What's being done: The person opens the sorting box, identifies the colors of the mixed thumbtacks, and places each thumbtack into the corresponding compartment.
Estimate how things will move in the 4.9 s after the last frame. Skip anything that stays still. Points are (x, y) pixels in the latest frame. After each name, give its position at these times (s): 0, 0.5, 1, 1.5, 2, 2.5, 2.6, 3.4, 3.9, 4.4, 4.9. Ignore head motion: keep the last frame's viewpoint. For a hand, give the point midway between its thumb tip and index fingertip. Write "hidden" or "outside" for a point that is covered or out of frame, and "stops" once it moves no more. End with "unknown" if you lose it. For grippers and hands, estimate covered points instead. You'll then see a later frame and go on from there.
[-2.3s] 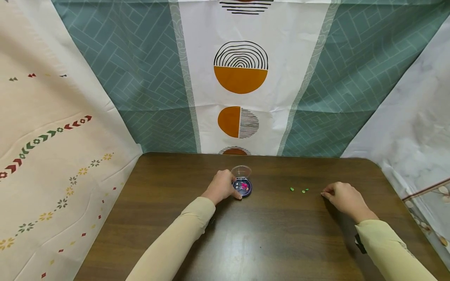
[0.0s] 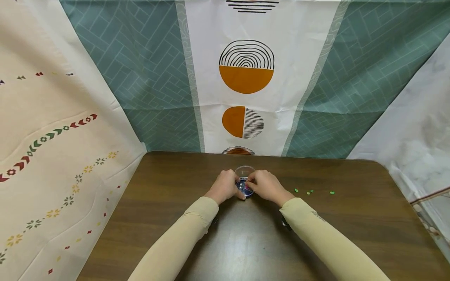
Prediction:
right hand: (245, 185) (242, 184) (241, 184) (252, 176) (280, 173) (297, 179) (298, 180) (296, 191) (297, 190) (297, 186) (290, 183)

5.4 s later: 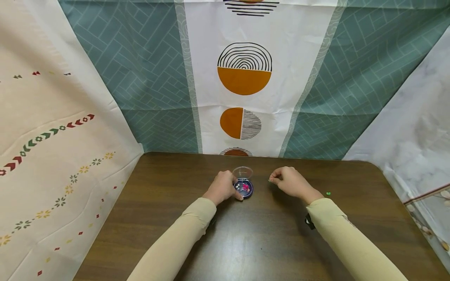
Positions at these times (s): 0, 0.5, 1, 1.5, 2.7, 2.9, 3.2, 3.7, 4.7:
green thumbtack: (293, 190) (293, 190) (293, 190) (293, 190) (293, 190) (293, 190) (293, 191) (293, 191) (284, 185)
right hand: (269, 180) (249, 185) (241, 192) (249, 186) (294, 190) (294, 190) (293, 192) (292, 192) (284, 186)

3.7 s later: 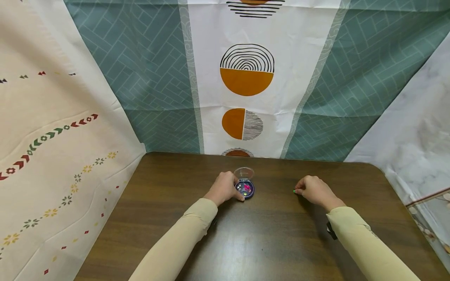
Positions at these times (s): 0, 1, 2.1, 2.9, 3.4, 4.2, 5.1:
green thumbtack: (295, 191) (286, 185) (247, 188) (244, 192) stops
right hand: (293, 193) (285, 187) (247, 190) (241, 193) (241, 194) (278, 183) (310, 193)

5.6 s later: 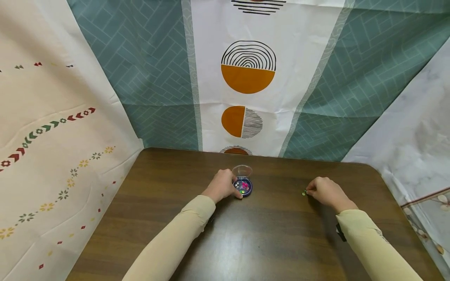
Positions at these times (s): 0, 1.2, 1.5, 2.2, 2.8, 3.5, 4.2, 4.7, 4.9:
green thumbtack: (307, 191) (287, 177) (274, 176) (252, 181) (247, 188) stops
right hand: (306, 194) (286, 179) (274, 177) (251, 182) (245, 190) (244, 191) (246, 190) (277, 181) (293, 181)

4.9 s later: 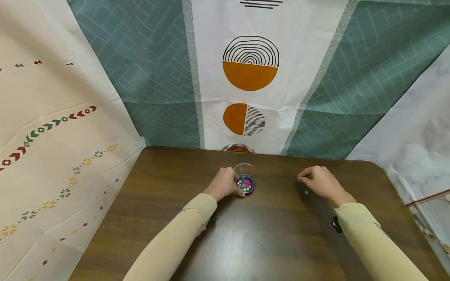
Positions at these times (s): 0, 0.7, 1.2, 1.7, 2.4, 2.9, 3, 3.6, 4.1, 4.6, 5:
green thumbtack: (307, 192) (307, 192) (306, 192) (305, 192) (306, 192) (302, 190) (299, 188) (277, 177) (253, 181) (247, 187) (247, 188)
right hand: (296, 179) (306, 194) (305, 194) (304, 193) (306, 193) (304, 190) (301, 188) (278, 177) (253, 181) (245, 186) (245, 186)

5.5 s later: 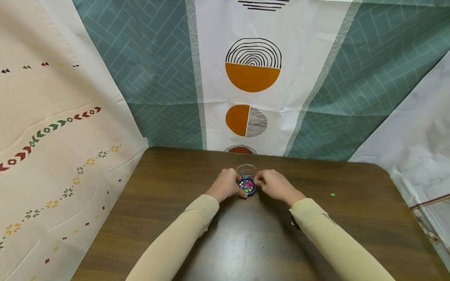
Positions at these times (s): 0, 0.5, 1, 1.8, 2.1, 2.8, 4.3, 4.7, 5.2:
green thumbtack: (333, 194) (333, 194) (333, 194) (333, 194) (331, 195) (330, 195) (303, 178) (285, 175) (320, 196)
right hand: (254, 184) (280, 176) (312, 179) (333, 197) (331, 197) (331, 198) (302, 179) (285, 177) (259, 183)

